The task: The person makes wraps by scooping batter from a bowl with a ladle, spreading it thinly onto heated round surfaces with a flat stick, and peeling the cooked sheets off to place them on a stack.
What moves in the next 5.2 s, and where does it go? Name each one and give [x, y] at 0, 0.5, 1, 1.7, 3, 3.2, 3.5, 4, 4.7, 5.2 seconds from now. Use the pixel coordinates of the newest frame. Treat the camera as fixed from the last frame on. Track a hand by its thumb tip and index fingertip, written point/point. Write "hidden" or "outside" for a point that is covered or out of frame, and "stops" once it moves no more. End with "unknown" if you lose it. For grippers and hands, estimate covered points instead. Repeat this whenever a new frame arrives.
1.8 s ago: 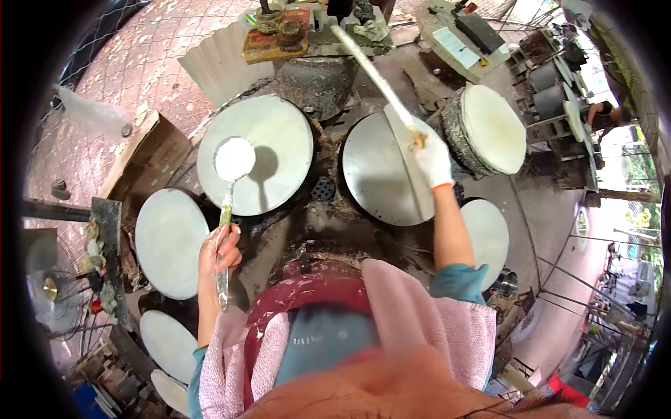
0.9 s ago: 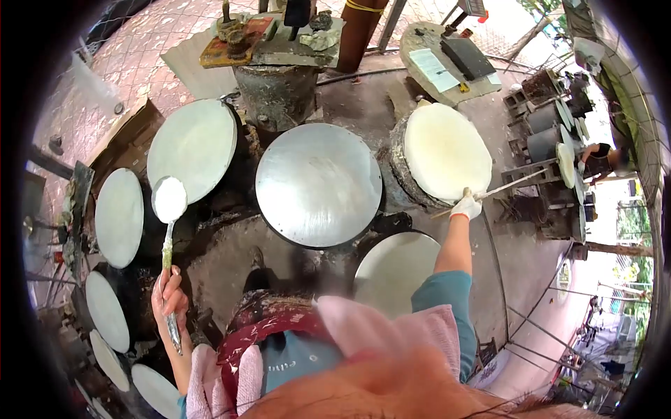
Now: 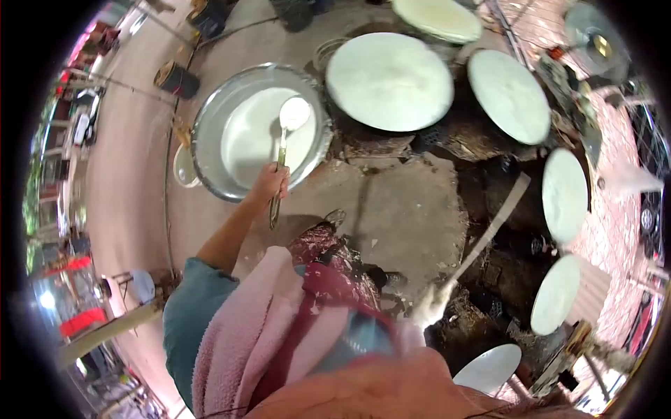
metal ladle: [284, 141] [277, 140] [273, 198] [220, 100] outside outside [511, 414] [510, 398] [505, 396] [504, 382]
long flat spreading stick: [488, 236] [378, 195] [310, 232] [448, 233] outside outside outside [458, 418] outside [462, 414]
left hand: [288, 168]/[290, 176] [275, 150]/[268, 157] [269, 203]/[273, 208] [226, 130]/[236, 145] outside/[458, 417] [481, 418]/[486, 416] [501, 412]/[501, 409] [500, 397]/[498, 395] [492, 397]/[490, 396] [490, 385]/[488, 383]
right hand: [433, 289]/[452, 284] [371, 260]/[385, 249] [326, 282]/[326, 276] [405, 288]/[417, 279] [408, 416]/[407, 415] outside/[432, 413] outside/[442, 417] outside/[431, 418] outside outside

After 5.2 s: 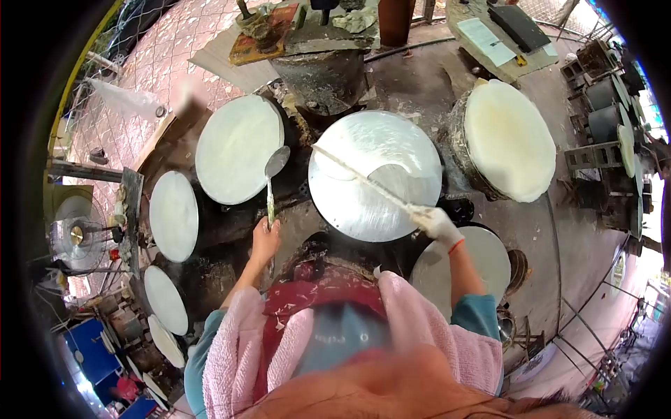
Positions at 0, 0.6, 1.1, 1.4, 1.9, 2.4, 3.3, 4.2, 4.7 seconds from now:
metal ladle: [269, 194] [303, 166] [307, 219] [232, 181] [218, 202] [243, 233] [270, 227] [376, 160] [331, 193]
long flat spreading stick: [367, 180] [373, 169] [367, 206] [318, 181] [337, 210] [390, 211] [405, 169] [391, 243] [351, 207]
left hand: [277, 220]/[275, 228] [291, 193]/[283, 192] [283, 242]/[281, 237] [230, 211]/[232, 210] [224, 230]/[224, 235] [254, 259]/[255, 261] [277, 256]/[278, 260] [372, 171]/[368, 175] [333, 198]/[332, 204]
right hand: [414, 216]/[410, 206] [413, 204]/[410, 197] [359, 260]/[356, 258] [308, 209]/[306, 211] [328, 246]/[334, 250] [390, 258]/[394, 261] [397, 233]/[408, 220] [380, 280]/[385, 273] [326, 247]/[325, 243]

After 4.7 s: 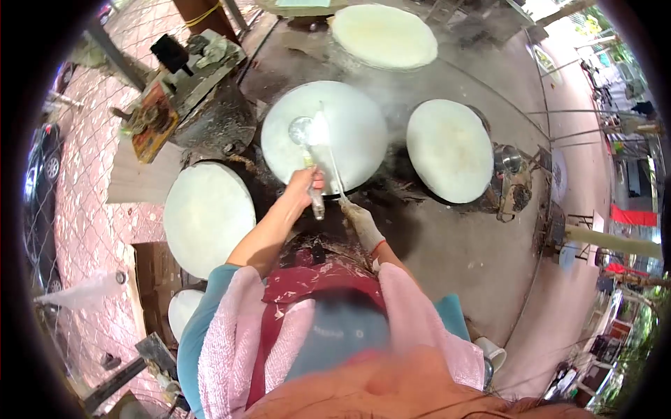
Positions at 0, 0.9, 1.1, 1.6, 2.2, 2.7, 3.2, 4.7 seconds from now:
metal ladle: [309, 162] [444, 151] [473, 158] [458, 174] [426, 193] [359, 158] [303, 139] [469, 117]
long flat spreading stick: [332, 159] [508, 195] [512, 164] [475, 115] [462, 87] outside [347, 40] [486, 151]
thin round wrap with browned spots: [450, 151] [450, 151] [450, 151] [449, 152] [473, 146] [484, 48] [384, 21] [390, 36]
left hand: [315, 165]/[318, 169] [431, 159]/[444, 166] [461, 172]/[476, 175] [457, 205]/[471, 200] [422, 216]/[436, 212] [357, 177]/[370, 182] [306, 157]/[320, 165] [475, 133]/[468, 129]
right hand: [344, 203]/[340, 205] [507, 236]/[514, 229] [523, 196]/[527, 189] [503, 139]/[501, 124] [507, 124]/[503, 110] [509, 19]/[502, 4] [391, 37]/[382, 28] [491, 187]/[489, 181]

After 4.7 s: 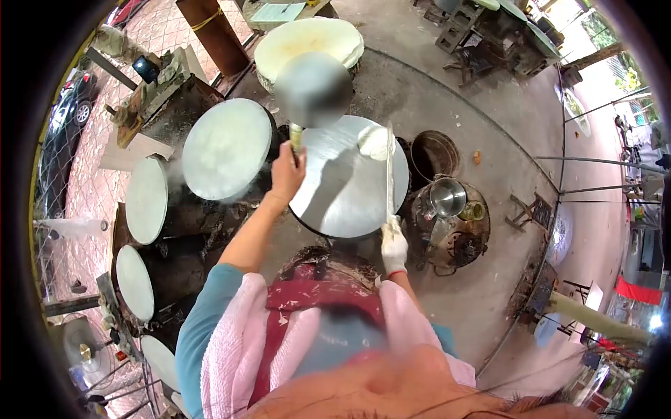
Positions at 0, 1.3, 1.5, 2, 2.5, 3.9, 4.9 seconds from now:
metal ladle: [297, 131] [247, 215] [251, 220] [259, 242] [266, 211] [219, 294] [279, 292]
long flat spreading stick: [390, 180] [342, 171] [363, 153] [341, 173] [353, 189] [320, 222] [380, 182]
left hand: [305, 150]/[294, 145] [262, 235]/[263, 243] [269, 241]/[270, 249] [278, 261]/[280, 269] [277, 231]/[272, 236] [236, 312]/[238, 316] [300, 311]/[303, 317]
right hand: [385, 227]/[389, 219] [383, 204]/[379, 199] [398, 182]/[394, 177] [390, 192]/[383, 188] [405, 194]/[398, 190] [333, 253]/[338, 256] [412, 219]/[416, 210]

